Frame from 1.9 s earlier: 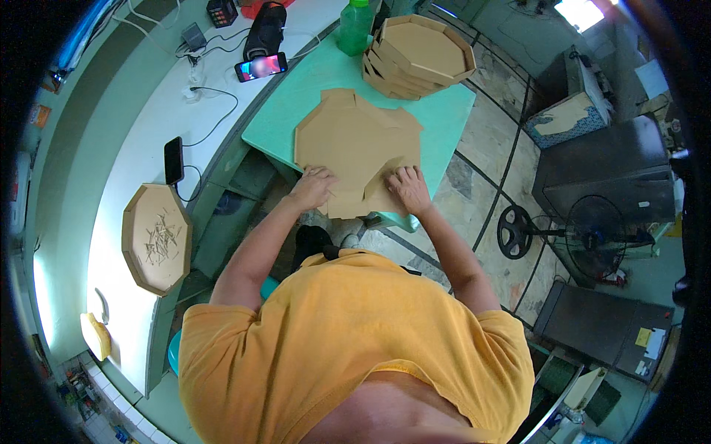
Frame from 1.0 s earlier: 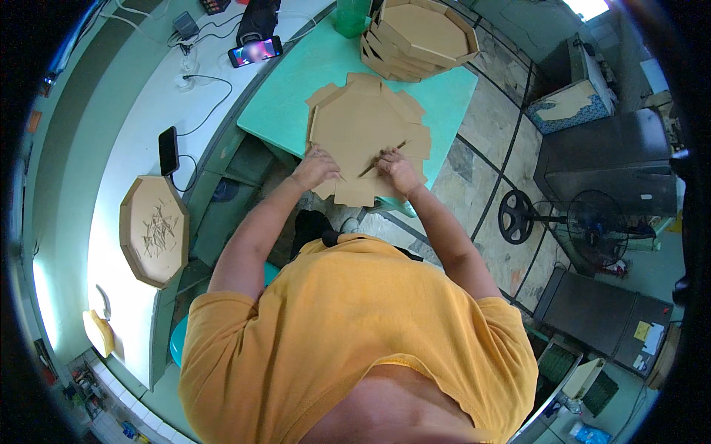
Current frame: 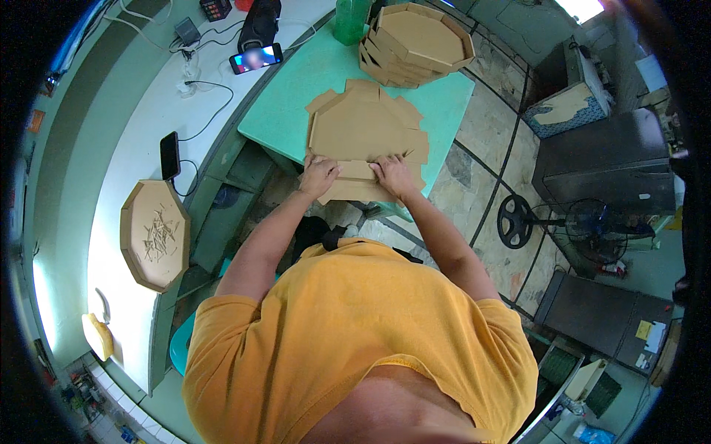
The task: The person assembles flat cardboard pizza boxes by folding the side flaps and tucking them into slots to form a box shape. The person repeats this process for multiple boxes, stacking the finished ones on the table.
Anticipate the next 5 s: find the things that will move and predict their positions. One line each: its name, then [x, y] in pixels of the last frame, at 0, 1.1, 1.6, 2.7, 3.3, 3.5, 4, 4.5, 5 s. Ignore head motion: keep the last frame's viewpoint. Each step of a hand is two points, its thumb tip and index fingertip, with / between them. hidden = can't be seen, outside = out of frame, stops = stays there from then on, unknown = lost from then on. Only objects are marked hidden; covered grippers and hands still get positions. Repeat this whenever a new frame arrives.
octagonal cardboard pizza box: [362, 133] [328, 131] [342, 148] [360, 148] [362, 144] stops
left hand: [339, 175]/[336, 166] [323, 181]/[324, 186] [296, 183]/[296, 177] [172, 195]/[169, 198] [335, 182]/[338, 176] [340, 180]/[339, 176] [344, 180]/[343, 173] [345, 175]/[342, 167] [347, 185]/[345, 178]
right hand: [371, 167]/[378, 166] [339, 193]/[340, 186] [380, 152]/[382, 150] [397, 177]/[399, 182] [392, 183]/[386, 173] [381, 172]/[378, 168] [377, 207]/[378, 171] [375, 173]/[382, 169] [372, 187]/[373, 180]

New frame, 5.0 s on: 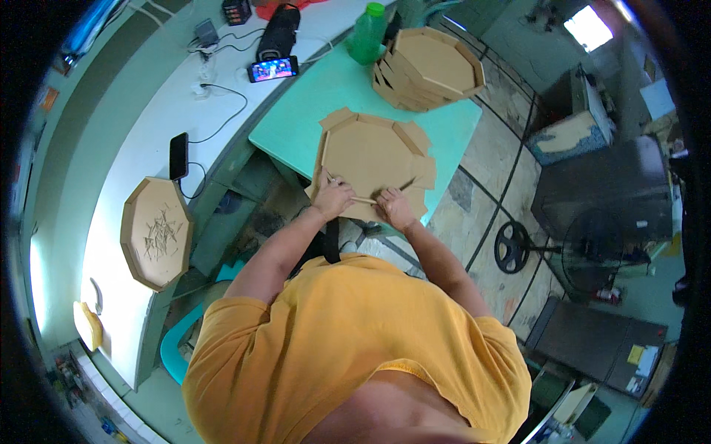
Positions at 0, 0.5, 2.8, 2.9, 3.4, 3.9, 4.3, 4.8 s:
octagonal cardboard pizza box: [370, 159] [340, 144] [372, 168] [373, 166] [374, 162] [372, 160] [372, 157] [368, 147]
left hand: [352, 203]/[350, 196] [327, 184]/[330, 187] [345, 203]/[347, 196] [351, 205]/[349, 201] [351, 206]/[355, 195] [350, 206]/[350, 196] [356, 198]/[356, 189] [349, 192]/[346, 185]
right hand: [376, 207]/[378, 201] [349, 203]/[345, 188] [389, 209]/[390, 200] [387, 206]/[391, 201] [386, 229]/[389, 199] [384, 209]/[391, 198] [379, 197]/[384, 191] [373, 199]/[375, 195]

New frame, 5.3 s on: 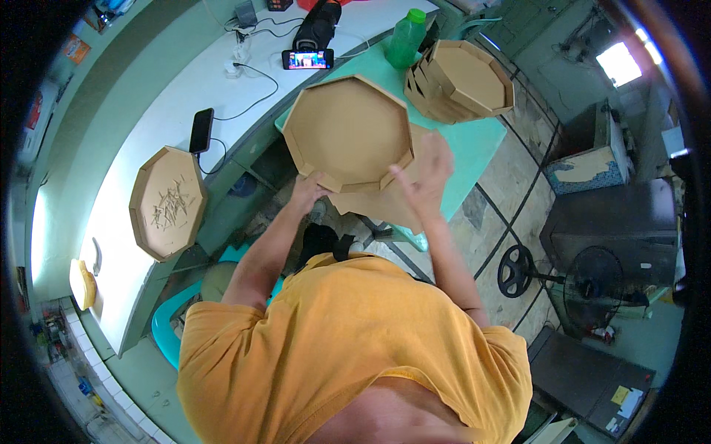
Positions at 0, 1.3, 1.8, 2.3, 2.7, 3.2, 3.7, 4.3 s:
octagonal cardboard pizza box: [348, 133] [369, 156] [509, 65] [485, 56] stops
flat cardboard pizza box blank: [380, 202] [380, 202] [380, 202] [380, 202] [390, 167] [400, 166] [434, 104] [422, 128]
left hand: [324, 172]/[325, 165] [307, 176]/[311, 177] [156, 191]/[149, 191] [295, 153]/[295, 150] [348, 153]/[343, 145] [357, 149]/[357, 148] [392, 106]/[374, 96] [354, 110]/[354, 102]
right hand: [395, 168]/[421, 142] [417, 179]/[415, 182] [533, 110]/[529, 110] [521, 121]/[523, 125] [438, 182]/[440, 183] [453, 181]/[452, 175] [477, 153]/[513, 144] [488, 159]/[487, 151]

